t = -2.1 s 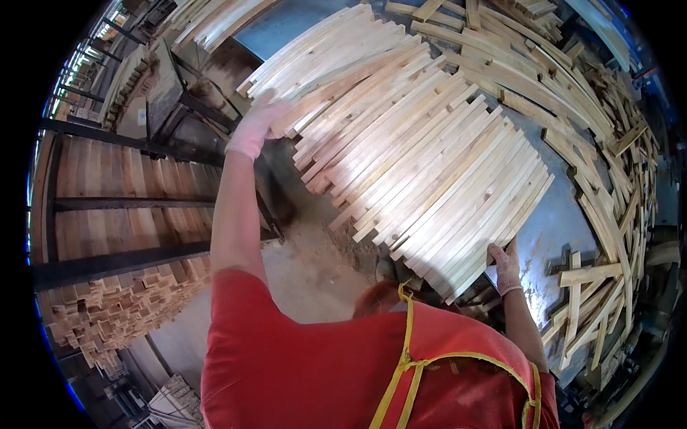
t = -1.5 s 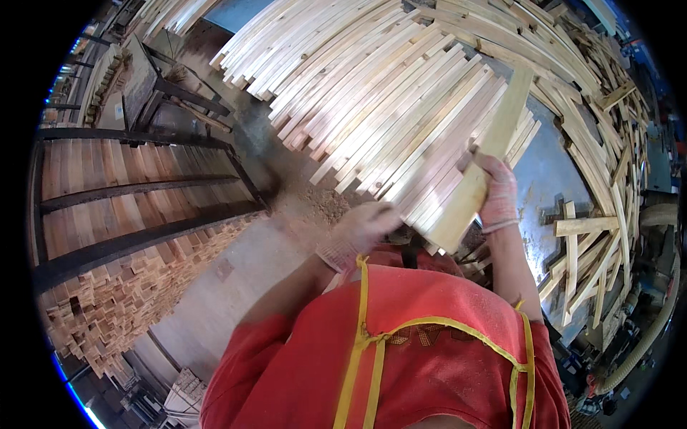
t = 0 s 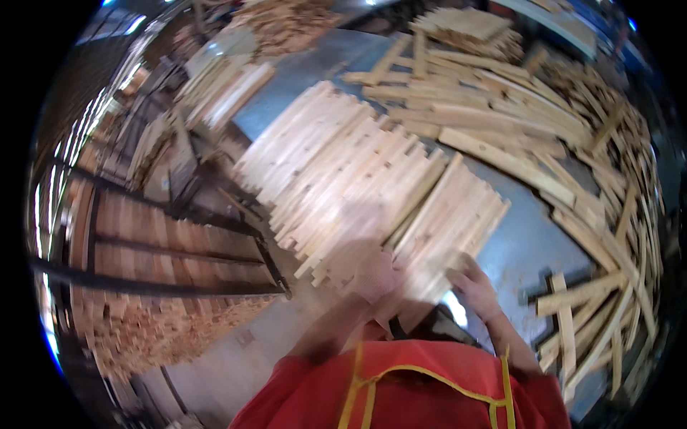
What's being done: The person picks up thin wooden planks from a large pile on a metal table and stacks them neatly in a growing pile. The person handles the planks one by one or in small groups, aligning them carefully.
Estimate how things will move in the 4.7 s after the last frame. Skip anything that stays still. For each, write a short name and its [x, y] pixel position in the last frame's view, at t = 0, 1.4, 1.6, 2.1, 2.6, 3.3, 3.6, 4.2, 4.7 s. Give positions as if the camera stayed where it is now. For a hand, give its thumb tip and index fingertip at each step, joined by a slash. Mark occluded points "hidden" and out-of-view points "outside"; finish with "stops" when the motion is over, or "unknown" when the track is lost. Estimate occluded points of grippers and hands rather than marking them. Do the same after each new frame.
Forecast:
thin wooden plank: [507, 164] [507, 164] [471, 158] [426, 235] [353, 179] hidden hidden hidden hidden
thin wooden plank: hidden hidden hidden [487, 181] [444, 201] [388, 185] [391, 183] [368, 187] hidden
thin wooden plank: hidden hidden hidden [553, 202] [553, 202] [551, 217] [530, 245] [388, 189] [353, 170]
pair of wooden planks: hidden hidden hidden hidden hidden [599, 256] [599, 256] [599, 256] [540, 279]
left hand: [398, 265]/[388, 260] [296, 176]/[286, 150] [325, 197]/[320, 168] [389, 233]/[392, 205] [322, 194]/[321, 170] [360, 223]/[357, 193] [362, 221]/[357, 192] [364, 221]/[357, 191] [349, 205]/[345, 171]
right hand: [450, 279]/[458, 259] [396, 154]/[405, 142] [470, 142]/[474, 120] [417, 213]/[416, 196] [441, 208]/[439, 192] [554, 203]/[578, 207] [531, 231]/[559, 228] [359, 216]/[367, 212] [514, 281]/[545, 261]

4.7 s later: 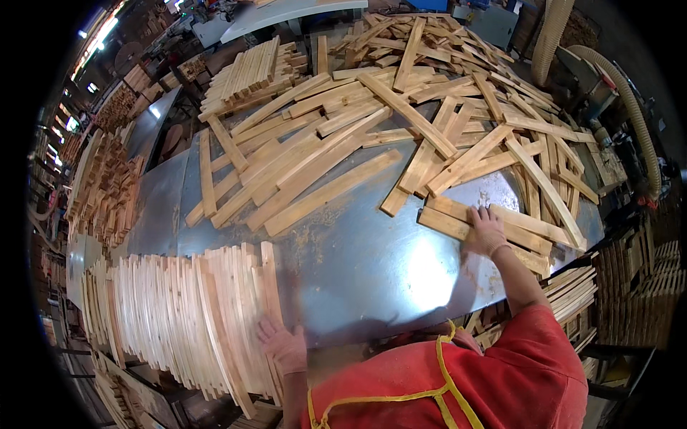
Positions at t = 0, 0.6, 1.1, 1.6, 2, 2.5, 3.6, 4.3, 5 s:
pair of wooden planks: [488, 234] [453, 256] [376, 275] [279, 307] [276, 307] [276, 307] hidden hidden hidden
pair of wooden planks: [421, 161] [421, 161] [421, 161] [421, 161] [387, 164] [410, 221] [367, 246] [302, 315] hidden
small bunch of wooden planks: hidden hidden hidden hidden hidden [476, 161] [435, 158] [316, 301] [295, 300]
left hand: [300, 328]/[269, 311] [363, 314]/[343, 286] [347, 343]/[321, 318] [299, 343]/[281, 333] [291, 337]/[267, 330] [303, 332]/[274, 317] [364, 304]/[341, 276] [320, 339]/[299, 330] [316, 340]/[284, 322]
right hand: [464, 244]/[471, 208] [450, 274]/[448, 236] [364, 278]/[366, 260] [350, 222]/[354, 196] [373, 175]/[385, 143] [415, 236]/[426, 212] [435, 176]/[442, 155] [328, 335]/[337, 312] [463, 185]/[476, 173]

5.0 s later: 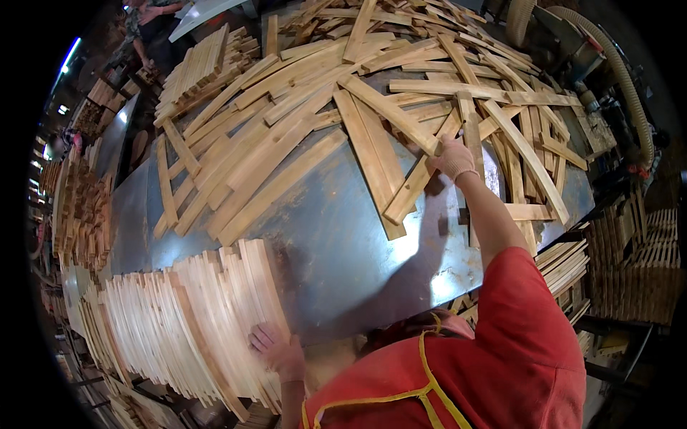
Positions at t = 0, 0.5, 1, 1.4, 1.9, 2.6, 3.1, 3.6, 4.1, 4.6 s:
thin wooden plank: [394, 114] [463, 131] [291, 270] [280, 285] [276, 295] hidden hidden hidden hidden hidden
pair of wooden planks: [521, 212] [521, 212] [521, 212] [521, 212] [436, 116] [366, 234] [296, 288] [297, 293] hidden hidden
pair of wooden planks: hidden hidden hidden hidden hidden [400, 152] [400, 152] [371, 179] [309, 162] [329, 283]
left hand: [294, 338]/[259, 324] [292, 337]/[260, 325] [303, 323]/[270, 306] [304, 330]/[275, 313] [299, 339]/[273, 322] [305, 330]/[282, 314] [321, 328]/[289, 314] [318, 333]/[293, 318] [322, 333]/[298, 318] [322, 324]/[291, 310]
right hand: [430, 158]/[445, 143] [464, 182]/[475, 160] [306, 345]/[306, 324] [431, 242]/[431, 208] [456, 149]/[455, 120] [348, 232]/[350, 209] [307, 315]/[309, 298] [389, 181]/[368, 165] [338, 165]/[315, 148] [322, 285]/[338, 274]

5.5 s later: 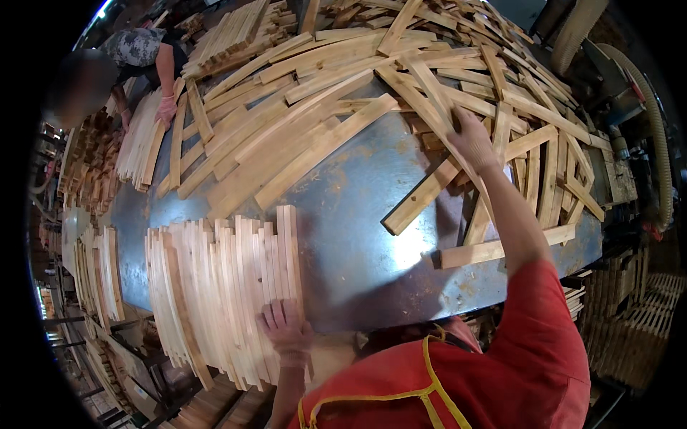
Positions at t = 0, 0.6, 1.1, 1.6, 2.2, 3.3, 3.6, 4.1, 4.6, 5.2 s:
pair of wooden planks: [442, 116] [378, 239] [301, 273] [296, 273] hidden hidden hidden hidden hidden hidden
pair of wooden planks: [507, 247] [507, 247] [514, 265] [465, 214] [382, 270] [316, 286] hidden hidden hidden hidden
pair of wooden planks: hidden hidden [451, 122] [451, 122] [451, 122] [418, 159] [389, 272] [333, 294] [331, 289] [331, 289]
small bunch of wooden planks: hidden hidden hidden hidden hidden [476, 173] [476, 173] [476, 173] [462, 180] [438, 196]
left hand: [303, 325]/[288, 301] [305, 318]/[286, 296] [317, 312]/[296, 287] [315, 317]/[296, 293] [319, 309]/[298, 290] [330, 320]/[314, 298] [345, 315]/[326, 294] [351, 338]/[329, 320] [339, 333]/[325, 315] [342, 332]/[326, 314]
right hand: [449, 141]/[454, 112] [364, 270]/[387, 235] [481, 269]/[482, 245] [451, 207]/[465, 191] [370, 259]/[383, 241] [413, 178]/[415, 164] [400, 288]/[381, 285] [356, 349]/[350, 331] [491, 200]/[496, 173] [446, 248]/[463, 210]

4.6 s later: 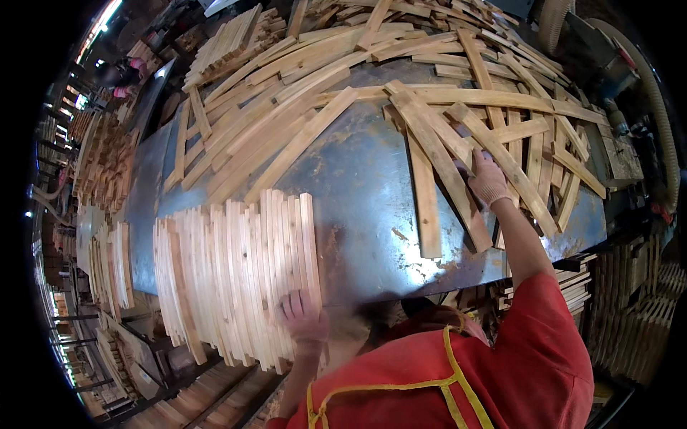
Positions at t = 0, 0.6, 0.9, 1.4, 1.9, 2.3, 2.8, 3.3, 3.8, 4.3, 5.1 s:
small bunch of wooden planks: [445, 161] [414, 173] [411, 176] [327, 247] [326, 241] [326, 241] hidden hidden hidden hidden hidden
thin wooden plank: [508, 166] [508, 166] [508, 166] [508, 166] [453, 158] [376, 147] [356, 249] [342, 256] [340, 255] hidden hidden
thin wooden plank: hidden hidden hidden hidden [477, 123] [477, 123] [477, 123] [477, 123] [477, 123] [363, 113] [443, 169]
left hand: [319, 309]/[304, 289] [322, 309]/[304, 288] [327, 306]/[307, 285] [349, 287]/[318, 261] [339, 292]/[321, 266] [341, 292]/[323, 267] [360, 291]/[335, 263] [355, 295]/[341, 272] [351, 301]/[342, 279] [349, 289]/[344, 280] [350, 297]/[339, 275]
right hand: [473, 177]/[476, 150] [424, 226]/[440, 186] [424, 227]/[437, 189] [342, 320]/[338, 287] [457, 173]/[453, 148] [416, 171]/[396, 135] [350, 269]/[354, 250] [475, 194]/[482, 167] [405, 129]/[386, 109] [371, 126]/[355, 112] [439, 183]/[443, 165]

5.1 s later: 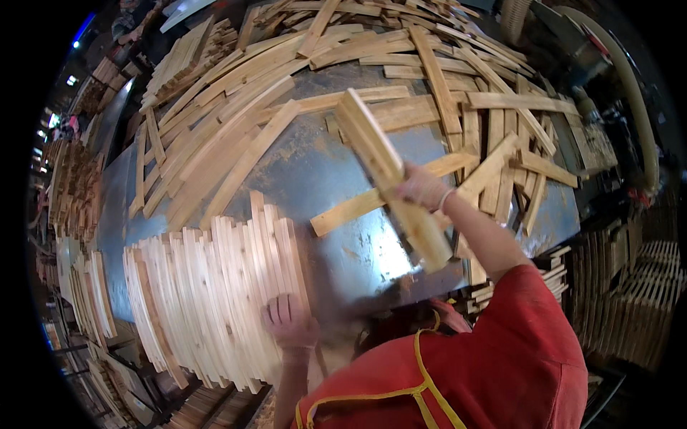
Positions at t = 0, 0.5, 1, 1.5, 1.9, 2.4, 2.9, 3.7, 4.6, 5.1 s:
thin wooden plank: [392, 180] [305, 269] [307, 261] [307, 261] hidden hidden hidden hidden hidden hidden
thin wooden plank: [483, 177] [483, 177] [425, 178] [408, 240] [379, 249] [321, 280] [314, 263] hidden hidden hidden
yellowish wooden plank: [386, 195] [386, 195] [386, 195] [370, 242] [315, 271] [261, 259] [299, 139] hidden hidden hidden
bundle of aligned wooden planks: hidden hidden hidden hidden hidden hidden [296, 280] [294, 296] [328, 275] [325, 227]
left hand: [309, 316]/[294, 296] [327, 317]/[303, 293] [320, 318]/[304, 295] [397, 311]/[376, 282] [342, 302]/[334, 278] [299, 314]/[261, 298] [344, 307]/[311, 291] [326, 318]/[300, 309] [285, 302]/[273, 303] [297, 246]/[264, 240]
right hand: [388, 196]/[394, 175] [406, 245]/[393, 221] [414, 193]/[401, 168] [424, 266]/[427, 234] [361, 229]/[362, 224] [321, 317]/[318, 312] [334, 211]/[329, 184] [419, 217]/[416, 212] [346, 239]/[347, 219] [368, 205]/[368, 181]

